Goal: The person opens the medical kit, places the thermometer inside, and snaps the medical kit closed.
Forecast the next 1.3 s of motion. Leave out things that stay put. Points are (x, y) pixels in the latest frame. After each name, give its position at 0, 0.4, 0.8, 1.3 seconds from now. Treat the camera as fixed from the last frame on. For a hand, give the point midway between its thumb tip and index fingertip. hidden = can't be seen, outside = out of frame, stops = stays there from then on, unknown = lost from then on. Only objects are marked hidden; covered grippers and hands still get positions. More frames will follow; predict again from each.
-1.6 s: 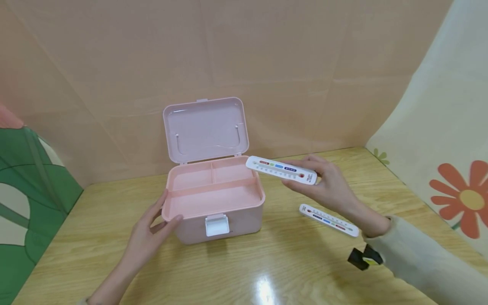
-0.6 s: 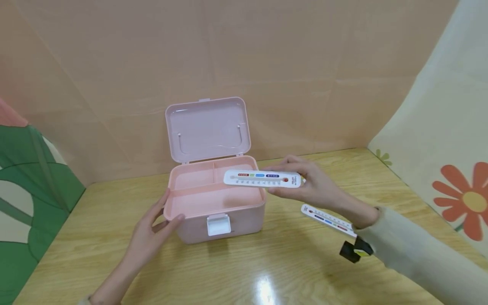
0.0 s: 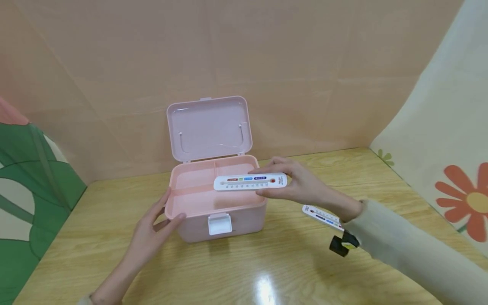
white thermometer: (250, 181) (240, 186) (227, 190) hidden
right hand: (265, 185) (253, 188) (240, 192) unknown

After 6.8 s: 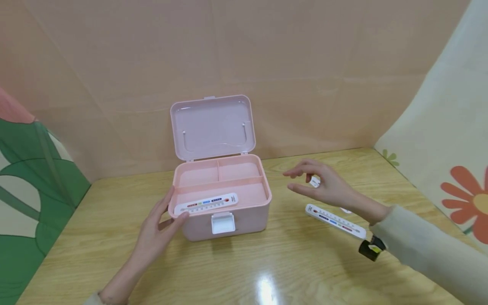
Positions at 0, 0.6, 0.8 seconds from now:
right hand: (297, 181) (314, 180) unknown

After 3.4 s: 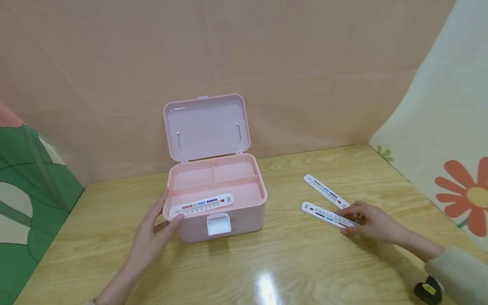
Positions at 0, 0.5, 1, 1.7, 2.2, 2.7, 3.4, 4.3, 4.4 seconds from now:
white thermometer: (331, 218) (331, 218) (334, 215) (336, 208) (337, 203) (334, 198) (328, 190) (321, 188) hidden
right hand: (349, 224) (349, 223) (351, 220) (353, 211) (351, 206) (349, 202) (345, 193) (339, 191) unknown

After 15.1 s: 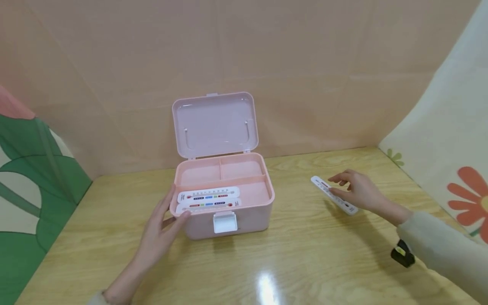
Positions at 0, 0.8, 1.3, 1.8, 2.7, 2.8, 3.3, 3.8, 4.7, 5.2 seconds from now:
white thermometer: (334, 195) (333, 195) (333, 195) (333, 195) (333, 187) (334, 186) (334, 184) (328, 181) (318, 169) hidden
right hand: (339, 186) (344, 196) (344, 198) (346, 198) (348, 190) (348, 189) (345, 185) (339, 180) (332, 171) unknown

